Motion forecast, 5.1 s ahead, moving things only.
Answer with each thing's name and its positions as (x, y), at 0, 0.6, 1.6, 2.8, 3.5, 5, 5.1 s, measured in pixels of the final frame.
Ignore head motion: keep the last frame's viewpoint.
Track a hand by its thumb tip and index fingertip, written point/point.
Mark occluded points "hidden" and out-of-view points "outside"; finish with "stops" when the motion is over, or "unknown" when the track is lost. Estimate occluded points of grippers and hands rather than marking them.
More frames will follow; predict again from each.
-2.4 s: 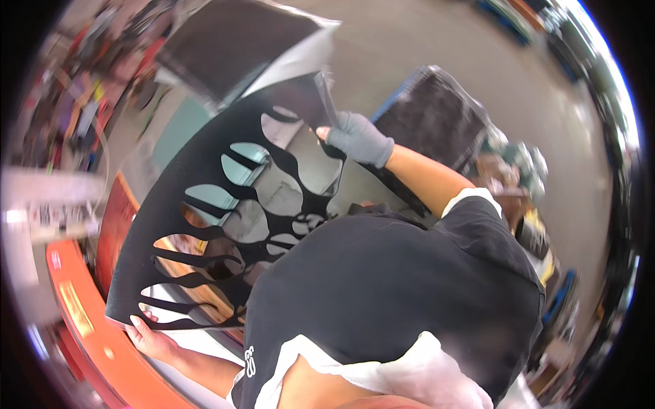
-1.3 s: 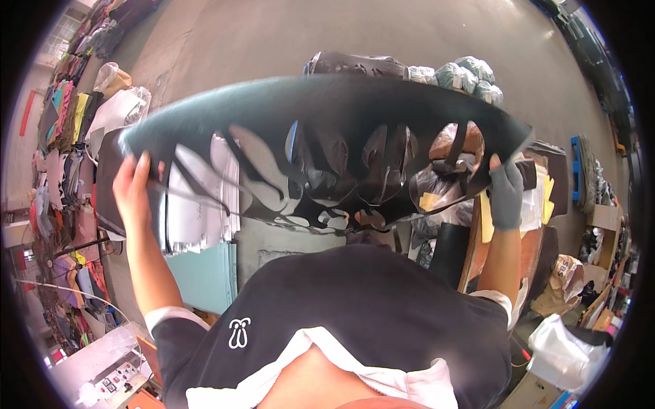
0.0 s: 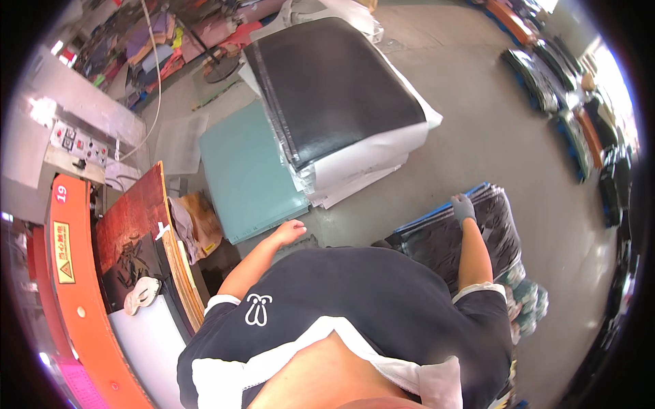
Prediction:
glossy black sheet: (333, 90) (333, 90) (314, 74) (329, 83) (351, 122) (176, 365) (185, 364)
left hand: (306, 228)/(302, 223) (320, 125)/(319, 128) (324, 94)/(330, 109) (257, 110)/(262, 119) (261, 165)/(279, 169) outside outside
right hand: (453, 198)/(456, 199) (395, 57)/(398, 61) (331, 28)/(339, 26) (396, 99)/(401, 97) (481, 119)/(486, 116) (82, 322)/(63, 298) (110, 322)/(93, 302)

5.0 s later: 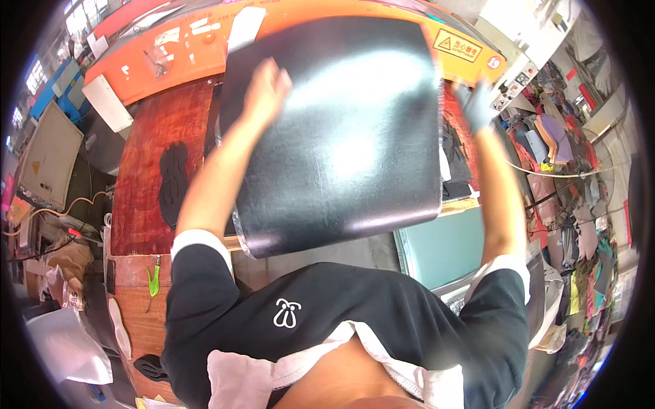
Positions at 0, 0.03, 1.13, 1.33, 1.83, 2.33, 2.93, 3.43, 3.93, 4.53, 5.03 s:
glossy black sheet: (336, 138) (330, 148) (330, 148) (330, 133) (333, 141) (317, 135) (321, 134) (329, 134) (320, 124) stops
white sole-shaped cutting die: (445, 164) (445, 164) (445, 164) (445, 164) (445, 164) (445, 164) (445, 164) (424, 145) (426, 145) (325, 117) (259, 136)
left hand: (278, 68)/(268, 55) (290, 110)/(279, 92) (277, 105)/(263, 94) (296, 165)/(286, 144) (264, 148)/(249, 145) (238, 129)/(237, 134) (245, 136)/(235, 141) (345, 192)/(348, 165) (367, 181)/(367, 161) (254, 184)/(254, 171) (232, 156)/(233, 146)
right hand: (465, 76)/(487, 67) (442, 106)/(462, 94) (396, 93)/(400, 85) (376, 167)/(376, 144) (364, 195)/(364, 167) (383, 183)/(376, 170) (394, 174)/(385, 160) (425, 156)/(432, 148) (421, 151)/(426, 139) (326, 116)/(325, 115) (263, 149)/(281, 130)

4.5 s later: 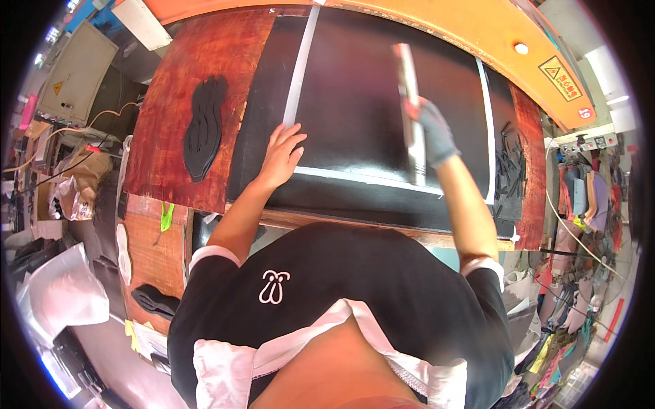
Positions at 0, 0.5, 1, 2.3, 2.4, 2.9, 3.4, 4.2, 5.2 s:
white sole-shaped cutting die: (411, 112) (314, 104) (324, 102) (330, 53) (330, 53) (330, 53) hidden hidden outside
red wooden sliding board with black mat: (343, 112) (343, 112) (343, 112) (340, 89) (342, 79) (399, 51) (410, 61) (414, 46) outside
left hand: (300, 152)/(303, 136) (281, 111)/(285, 99) (316, 52)/(317, 49) (299, 139)/(299, 129) (311, 142)/(310, 139) (329, 53)/(320, 56) (316, 30)/(310, 33) (325, 40)/(316, 42) (329, 47)/(328, 35)
right hand: (411, 109)/(408, 101) (322, 117)/(348, 98) (330, 169)/(343, 129) (407, 183)/(415, 179) (412, 166)/(420, 164) (443, 64)/(442, 69) (457, 57)/(459, 60) (436, 69)/(439, 77) (332, 11)/(354, 9)

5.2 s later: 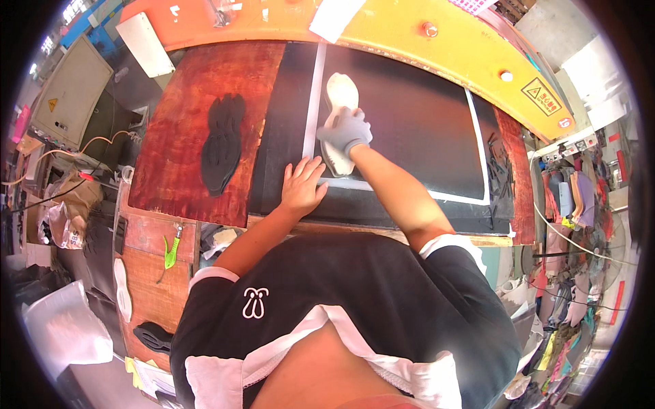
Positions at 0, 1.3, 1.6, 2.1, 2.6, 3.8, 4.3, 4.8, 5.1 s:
white sole-shaped cutting die: (341, 121) (373, 120) (373, 134) (372, 136) (374, 134) hidden hidden hidden (365, 211)
red wooden sliding board with black mat: (343, 133) (343, 133) (343, 133) (343, 133) (343, 133) (387, 187) (376, 176) (366, 158) (349, 180)
left hand: (323, 185)/(321, 166) (323, 168)/(328, 165) (322, 171)/(327, 166) (322, 168)/(326, 163) (345, 194)/(349, 179) (347, 208)/(338, 211) (349, 196)/(343, 200) (353, 204)/(345, 204) (352, 268)/(344, 266)
right hand: (322, 132)/(346, 113) (375, 111)/(367, 101) (358, 146)/(377, 121) (361, 137)/(380, 122) (366, 131)/(387, 119) (526, 195)/(520, 191) (431, 209)/(436, 206) (430, 209)/(432, 207) (425, 261)/(428, 263)

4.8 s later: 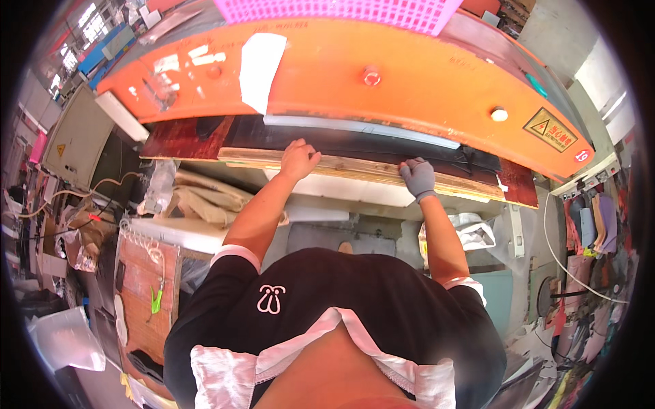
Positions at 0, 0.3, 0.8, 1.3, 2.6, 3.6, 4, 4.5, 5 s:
white sole-shaped cutting die: hidden (321, 134) (321, 134) (322, 224) (337, 228) (314, 235) (354, 236) (349, 241) (351, 242)
red wooden sliding board with black mat: (343, 145) (324, 164) (303, 205) (322, 222) stops
left hand: (318, 155)/(312, 157) (314, 219)/(304, 217) (310, 305)/(303, 303) (294, 257)/(290, 230) (290, 267)/(297, 256) (272, 264)/(273, 250) (273, 265)/(277, 256) (274, 266)/(279, 259) (274, 268)/(279, 262)
right hand: (401, 166)/(405, 169) (403, 222)/(409, 229) (364, 232)/(385, 214) (299, 223)/(329, 193) (335, 210)/(330, 195) (296, 243)/(331, 218) (344, 236)/(362, 213) (336, 249)/(358, 223) (359, 240)/(380, 221)

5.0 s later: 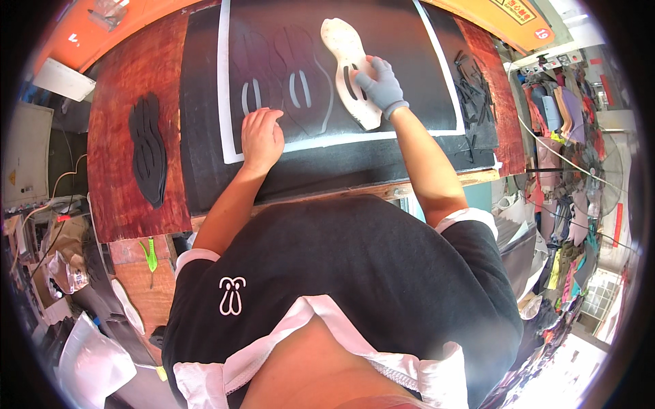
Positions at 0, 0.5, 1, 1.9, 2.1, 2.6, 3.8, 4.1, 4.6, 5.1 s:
white sole-shaped cutting die: (351, 74) (354, 72) (354, 72) (354, 72) (354, 72) (354, 72) (379, 226) (383, 223) (397, 219) (408, 224)
red wooden sliding board with black mat: (302, 97) (302, 97) (311, 96) (353, 128) (348, 134) (345, 151) (370, 277) stops
left hand: (274, 124)/(279, 114) (294, 160)/(302, 154) (305, 179)/(302, 176) (295, 171)/(292, 178) (296, 165)/(290, 171) (316, 189)/(307, 194) (374, 271)/(367, 262) (371, 273)/(375, 265) (374, 274)/(381, 267) (375, 278)/(383, 271)
right hand: (355, 75)/(369, 61) (398, 163)/(399, 161) (390, 170)/(394, 170) (402, 151)/(405, 154) (391, 153)/(396, 150) (411, 170)/(411, 169) (372, 258)/(386, 227) (383, 257)/(388, 228) (404, 246)/(397, 233) (403, 249)/(415, 222)

